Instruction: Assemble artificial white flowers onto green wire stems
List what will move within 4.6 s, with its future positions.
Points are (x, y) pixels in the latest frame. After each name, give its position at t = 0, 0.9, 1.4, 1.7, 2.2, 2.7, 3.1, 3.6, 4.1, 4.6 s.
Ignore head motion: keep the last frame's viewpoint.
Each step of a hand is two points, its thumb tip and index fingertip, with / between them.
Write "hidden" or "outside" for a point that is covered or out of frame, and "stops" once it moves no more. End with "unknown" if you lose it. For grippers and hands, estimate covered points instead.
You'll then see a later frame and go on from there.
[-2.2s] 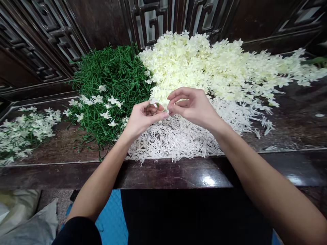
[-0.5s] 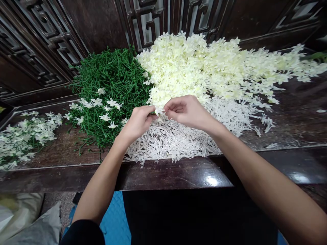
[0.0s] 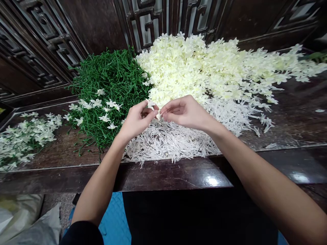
green forked stem with white flower: (151, 108) (146, 104) (143, 104) (143, 103) (147, 105) (153, 112) (155, 113) (156, 115) (156, 117) (137, 97)
white blossom with stamens: (159, 114) (160, 109) (160, 109) (160, 108) (164, 106) (163, 108) (163, 108) (163, 108) (162, 109) (144, 87)
left hand: (158, 113)/(157, 112) (159, 110)/(157, 112) (158, 112)/(155, 111) (160, 112)/(153, 108) (158, 110)/(157, 110) (153, 114)/(160, 112) (149, 114)/(160, 112) (152, 112)/(160, 113) (155, 112)/(161, 115) (144, 97)/(142, 90)
right hand: (161, 119)/(159, 118) (162, 115)/(160, 111) (158, 124)/(154, 100) (158, 117)/(158, 116) (165, 111)/(166, 111) (163, 114)/(163, 114) (163, 113)/(162, 114) (165, 113)/(162, 115) (166, 114)/(162, 116) (175, 84)/(176, 89)

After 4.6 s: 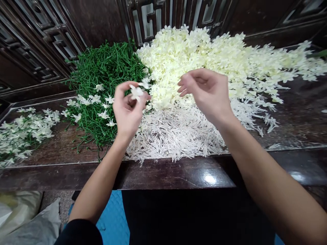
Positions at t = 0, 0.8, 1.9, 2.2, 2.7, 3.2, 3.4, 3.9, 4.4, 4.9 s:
green forked stem with white flower: (137, 93) (113, 88) stops
white blossom with stamens: (145, 83) (119, 84) stops
cream-white fabric blossom: hidden hidden hidden (168, 100) (162, 105) (159, 104) stops
white plastic stamen: hidden hidden hidden hidden hidden hidden hidden (169, 109) (168, 101) (161, 106)
left hand: (145, 94)/(143, 85) (92, 80)/(92, 82) (126, 97)/(125, 87) (145, 96)/(145, 92) (166, 112)/(164, 103) (159, 104)/(157, 102) (158, 103)/(157, 103) (157, 105)/(156, 103) (158, 105)/(156, 103) (161, 108)/(160, 105)
right hand: (178, 80)/(179, 85) (175, 107)/(169, 104) (179, 101)/(169, 101) (170, 106)/(164, 101) (163, 108)/(165, 104) (162, 114)/(163, 115) (164, 117)/(160, 113) (172, 111)/(169, 114) (167, 108)/(164, 105) (160, 109)/(160, 110)

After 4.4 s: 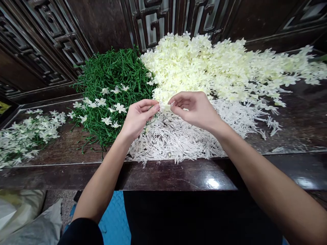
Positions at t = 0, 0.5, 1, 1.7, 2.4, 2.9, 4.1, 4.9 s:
cream-white fabric blossom: (162, 106) (162, 108) (163, 108) (165, 108) (169, 104) (172, 104) (167, 106) (166, 111)
white plastic stamen: (171, 104) (165, 108) (164, 109) (168, 106) (172, 102) (176, 100) (169, 105) hidden
left hand: (161, 107)/(160, 105) (164, 110)/(163, 107) (164, 111)/(162, 107) (165, 112)/(155, 104) (165, 112)/(163, 103) (161, 102)/(159, 103) (164, 111)/(164, 110) (162, 111)/(165, 115)
right hand: (170, 111)/(167, 108) (163, 111)/(163, 112) (165, 113)/(163, 111) (161, 114)/(162, 114) (164, 108)/(170, 109) (166, 106)/(172, 105) (166, 113)/(166, 112) (170, 112)/(166, 116)

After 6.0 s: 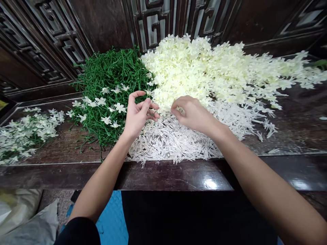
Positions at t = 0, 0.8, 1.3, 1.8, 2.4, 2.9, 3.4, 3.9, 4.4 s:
cream-white fabric blossom: (149, 93) (146, 91) (144, 90) (143, 89) (144, 90) (149, 91) (150, 93) (149, 92) (148, 91)
white plastic stamen: (149, 91) (146, 89) (144, 88) (143, 87) (144, 89) (149, 90) hidden hidden hidden
cream-white fabric blossom: hidden (167, 105) (167, 111) (163, 109) (162, 109) (165, 110) stops
left hand: (151, 99)/(145, 97) (162, 109)/(164, 104) (168, 114)/(168, 111) (161, 107)/(161, 105) (159, 107)/(159, 106) (165, 112)/(164, 109) (167, 113)/(166, 111) (167, 114)/(167, 112) (165, 113)/(163, 110)
right hand: (176, 111)/(171, 115) (172, 106)/(170, 103) (167, 114)/(166, 108) (169, 117)/(166, 117) (168, 112)/(163, 112) (170, 113)/(163, 113) (169, 111)/(163, 115) (167, 112)/(163, 114) (160, 118)/(162, 115)

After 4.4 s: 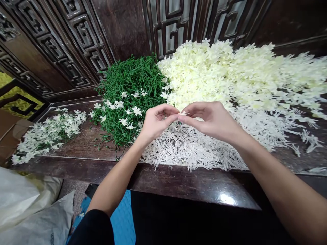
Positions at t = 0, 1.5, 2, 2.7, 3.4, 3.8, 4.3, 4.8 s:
green forked wire stem: hidden (170, 111) (170, 110) (176, 114) (176, 116) (177, 114) stops
cream-white fabric blossom: (165, 95) (167, 102) (167, 100) (163, 103) (161, 104) stops
white plastic stamen: hidden (167, 101) (167, 99) (163, 101) (161, 102) stops
left hand: (181, 117)/(179, 114) (174, 112)/(178, 112) (178, 113)/(179, 114) (176, 114)/(180, 115) (178, 115)/(181, 116) (177, 113)/(180, 114) stops
right hand: (177, 121)/(178, 119) (183, 116)/(183, 114) (183, 115)/(179, 118) (184, 115)/(180, 124) (184, 116)/(180, 125) (183, 117)/(180, 121) (182, 116)/(179, 123) (181, 115)/(180, 116)

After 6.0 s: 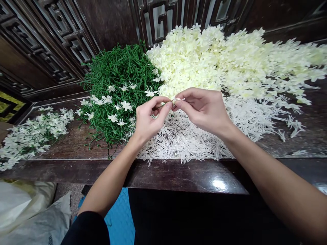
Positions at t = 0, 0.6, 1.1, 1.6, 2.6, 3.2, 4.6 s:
green forked wire stem: (165, 103) (161, 105) (163, 105) (160, 100) (170, 105) (170, 106) (169, 109)
cream-white fabric blossom: (150, 92) (152, 92) (153, 92) (146, 92) (148, 96) (149, 96) (147, 101)
white plastic stamen: (150, 90) (151, 90) (153, 90) (145, 90) (147, 95) (149, 94) (146, 99)
cream-white fabric blossom: (174, 101) (173, 102) (176, 102) (178, 101) (176, 103) (175, 104) (174, 108)
white plastic stamen: (178, 99) (176, 103) (180, 101) (182, 98) (179, 102) (179, 103) (177, 106)
left hand: (171, 105)/(171, 105) (171, 107)/(171, 111) (171, 106)/(172, 108) (171, 107)/(169, 95) (170, 101)/(167, 103) (172, 105)/(172, 106) (170, 107)/(172, 108)
right hand: (173, 105)/(172, 107) (170, 112)/(168, 108) (171, 109)/(175, 110) (174, 105)/(178, 107) (171, 109)/(174, 110) (176, 106)/(174, 110) (179, 108)/(170, 114)

